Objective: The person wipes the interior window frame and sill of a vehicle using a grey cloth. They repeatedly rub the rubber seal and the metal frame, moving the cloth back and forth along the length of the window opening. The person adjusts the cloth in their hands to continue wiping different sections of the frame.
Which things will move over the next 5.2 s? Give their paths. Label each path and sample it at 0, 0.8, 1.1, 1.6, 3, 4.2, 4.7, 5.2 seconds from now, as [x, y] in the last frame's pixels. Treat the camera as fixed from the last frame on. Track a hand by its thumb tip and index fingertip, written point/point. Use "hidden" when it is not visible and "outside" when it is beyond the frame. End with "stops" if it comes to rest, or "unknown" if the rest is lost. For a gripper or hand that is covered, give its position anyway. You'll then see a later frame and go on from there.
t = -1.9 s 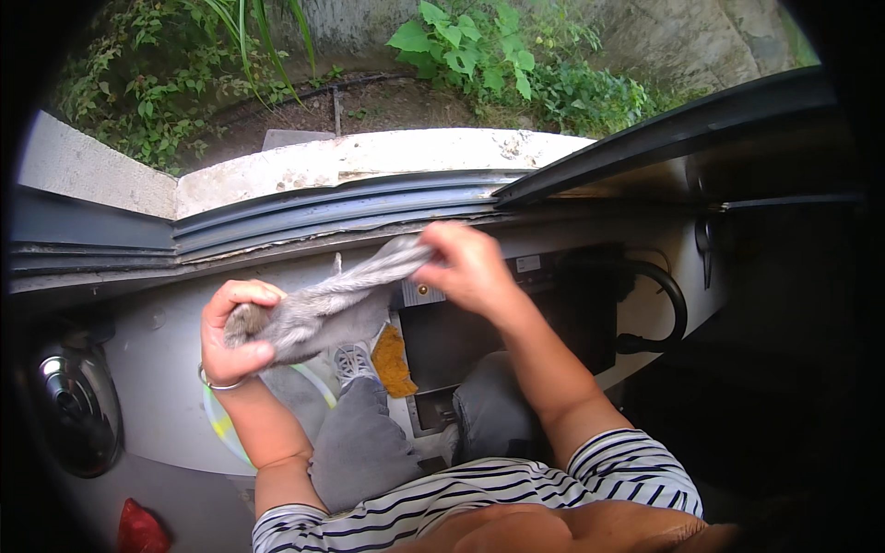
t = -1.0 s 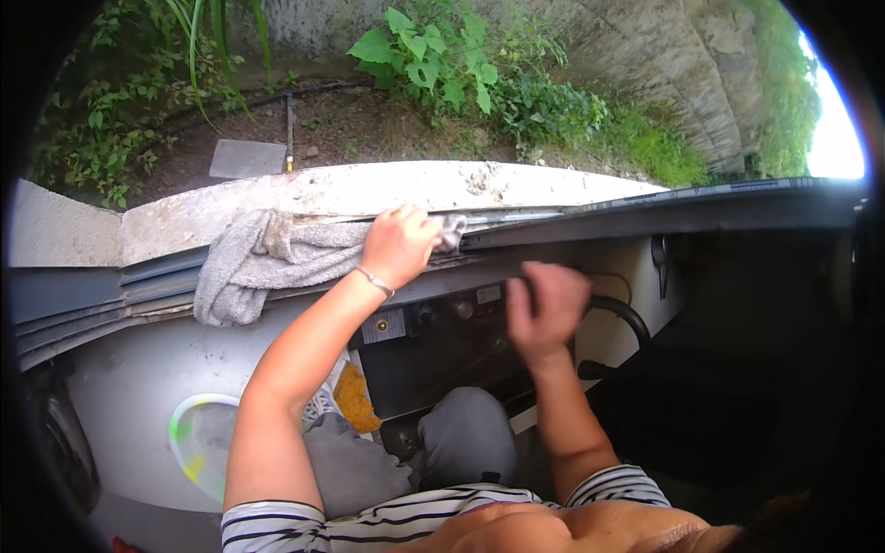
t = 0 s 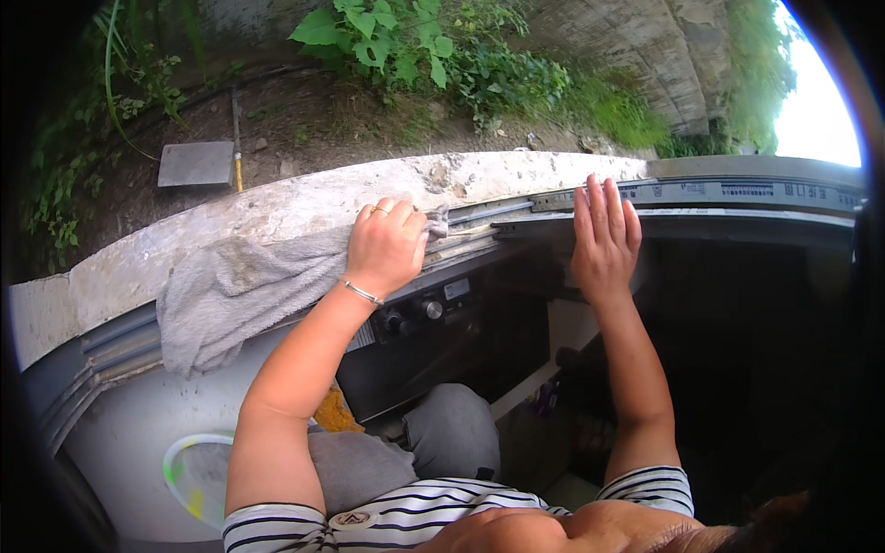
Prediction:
grey cloth: [249, 288] [262, 278] [297, 289] [324, 269] [458, 269] [545, 211] [511, 220] [470, 275]
dark-framed sliding window pane: [698, 221] [729, 198] [700, 193] [679, 189] [677, 181] [679, 180] [673, 184] [712, 191]
left hand: [424, 236]/[421, 224] [411, 218]/[409, 204] [452, 199]/[449, 189] [471, 207]/[469, 198] [491, 210]/[493, 204] [535, 214]/[534, 209] [506, 232]/[504, 224] [462, 253]/[456, 245]
right hand: [592, 218]/[586, 189] [650, 195]/[673, 157] [654, 207]/[689, 160] [657, 177]/[678, 169] [656, 163]/[666, 157] [662, 162]/[664, 162] [658, 165]/[664, 159] [642, 170]/[655, 165]

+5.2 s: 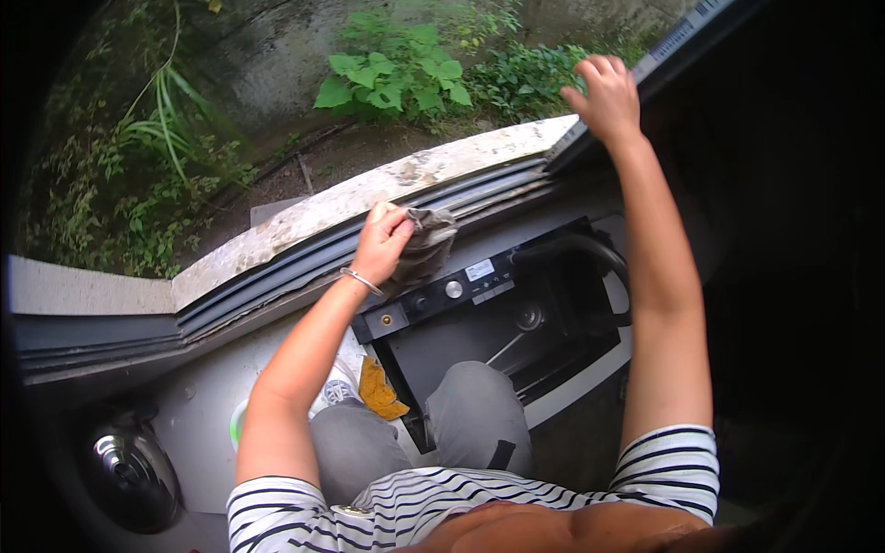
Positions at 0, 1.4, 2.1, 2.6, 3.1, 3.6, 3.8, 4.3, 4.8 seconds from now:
grey cloth: [426, 242] [457, 197] [470, 199] [465, 203] [445, 216] [349, 266] [402, 259] [425, 224] [384, 234]
dark-framed sliding window pane: [657, 72] [611, 78] stops
left hand: [408, 224]/[408, 220] [408, 224]/[409, 210] [417, 237]/[426, 215] [414, 236]/[423, 213] [398, 258]/[404, 242] [315, 337]/[317, 322] [353, 338]/[358, 324] [370, 248]/[367, 241] [356, 280]/[332, 257]
right hand: [563, 92]/[575, 80] [523, 178]/[520, 165] [534, 169]/[537, 167] [534, 170]/[533, 168] [502, 177]/[505, 179] [404, 211]/[403, 211] [463, 199]/[461, 196] [496, 187]/[506, 185] [423, 218]/[458, 205]

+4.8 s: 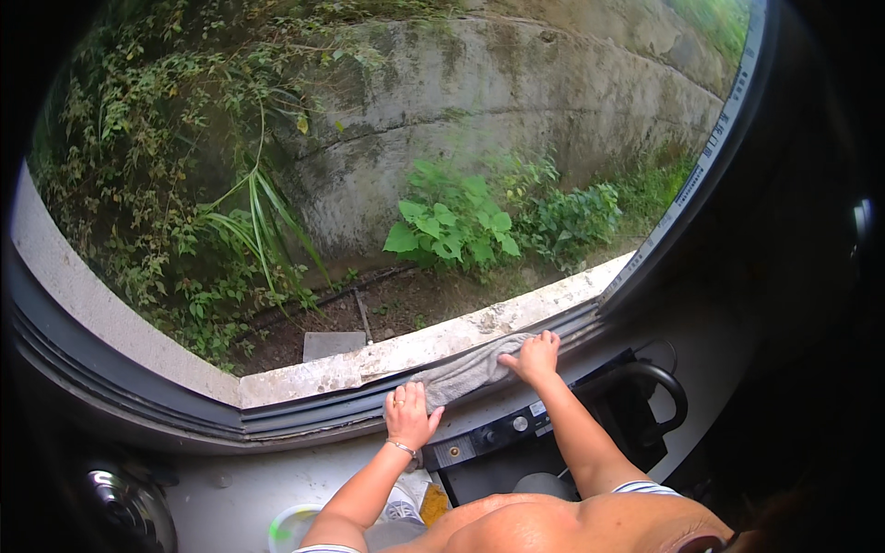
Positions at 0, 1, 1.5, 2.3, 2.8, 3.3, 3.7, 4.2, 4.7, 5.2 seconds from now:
grey cloth: [467, 372] [408, 362] [402, 352] [388, 389] [404, 385] [452, 339] [376, 400] [391, 408] [444, 419] [334, 432]
left hand: [440, 410]/[421, 388] [396, 383]/[396, 375] [367, 376]/[361, 357] [356, 408]/[343, 393] [407, 405]/[399, 392] [443, 349]/[444, 336] [330, 388]/[337, 365] [377, 417]/[374, 410] [420, 436]/[420, 429] [310, 412]/[304, 408]
right hand: [501, 359]/[529, 346] [414, 359]/[423, 365] [464, 319]/[478, 311] [417, 410]/[418, 383] [418, 409]/[421, 387] [456, 352]/[460, 326] [429, 372]/[404, 358] [411, 416]/[407, 388] [482, 410]/[458, 386] [434, 391]/[439, 390]

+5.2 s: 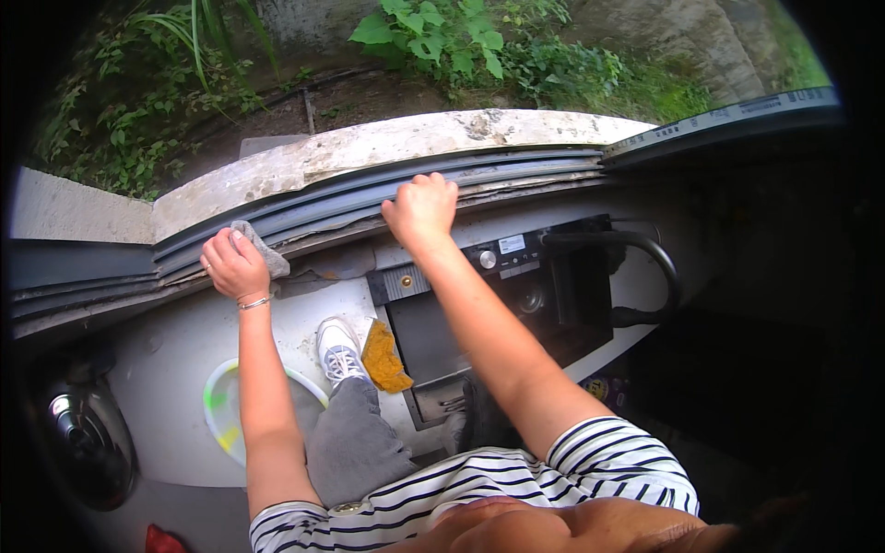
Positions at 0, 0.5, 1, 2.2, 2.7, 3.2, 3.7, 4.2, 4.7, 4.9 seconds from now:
grey cloth: [265, 257] [263, 252] [375, 275] [473, 180] [431, 198] [522, 174] [371, 194] [384, 188] [404, 185] [404, 185]
left hand: [236, 233]/[228, 229] [233, 234]/[226, 231] [360, 311]/[333, 215] [426, 215]/[456, 188] [401, 222]/[408, 206] [485, 206]/[494, 195] [306, 213]/[302, 199] [330, 206]/[326, 191] [341, 204]/[338, 192] [340, 206]/[336, 193]
right hand: [398, 202]/[404, 202] [428, 151]/[418, 148] [375, 260]/[358, 226] [506, 167]/[517, 166] [457, 176]/[465, 176] [566, 144]/[573, 150] [429, 193]/[445, 159] [424, 186]/[436, 164] [472, 178]/[495, 145] [461, 189]/[489, 158]

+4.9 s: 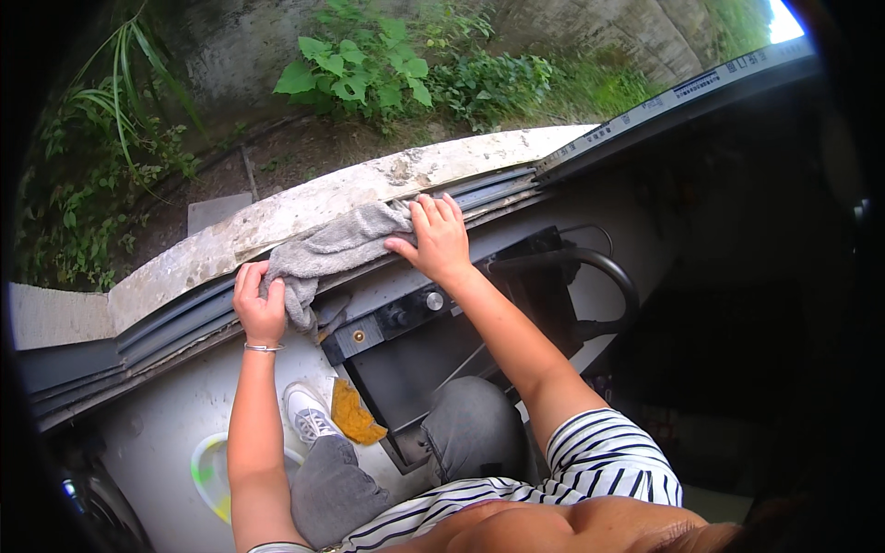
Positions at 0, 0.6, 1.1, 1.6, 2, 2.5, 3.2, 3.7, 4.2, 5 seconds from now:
grey cloth: [332, 249] [326, 254] [334, 248] [340, 248] [423, 213] [467, 217] [420, 294] [460, 221] [452, 220] [411, 233]
left hand: [275, 280]/[268, 268] [274, 281]/[270, 268] [277, 282]/[272, 267] [289, 282]/[283, 269] [389, 248]/[394, 237] [430, 265]/[426, 250] [393, 286]/[387, 246] [402, 243]/[396, 216] [402, 249]/[408, 231] [379, 258]/[382, 245]
right hand: [389, 241]/[413, 203] [369, 253]/[383, 210] [389, 242]/[401, 201] [396, 229]/[407, 199] [458, 203]/[467, 185] [511, 213]/[505, 206] [419, 294]/[417, 253] [505, 183]/[525, 169] [484, 189]/[512, 181] [441, 196]/[451, 184]

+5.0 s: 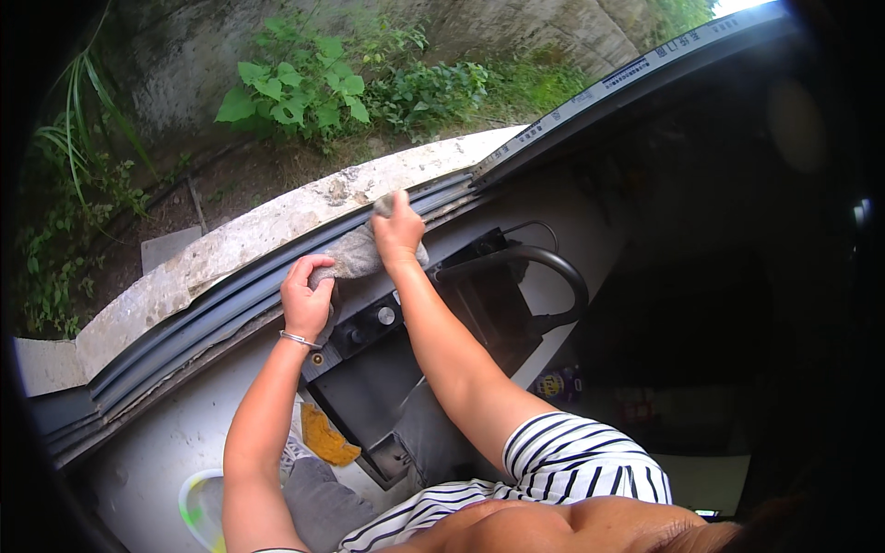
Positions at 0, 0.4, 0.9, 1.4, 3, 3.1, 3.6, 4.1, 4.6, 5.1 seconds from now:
grey cloth: [355, 252] [388, 209] [414, 231] [424, 230] [383, 252] [382, 251] [383, 254] [385, 252] [388, 228] [429, 243]
left hand: [326, 279]/[328, 266] [366, 268]/[363, 244] [399, 292]/[405, 279] [414, 280]/[419, 272] [351, 237]/[344, 226] [345, 241]/[336, 236] stops
right hand: [382, 212]/[390, 199] [439, 133]/[456, 134] [456, 180]/[457, 178] [466, 169]/[465, 163] [409, 196]/[410, 192] [405, 195]/[416, 189] [397, 202]/[421, 194] [410, 195]/[416, 193] [438, 144]/[452, 136] [529, 223]/[524, 228]

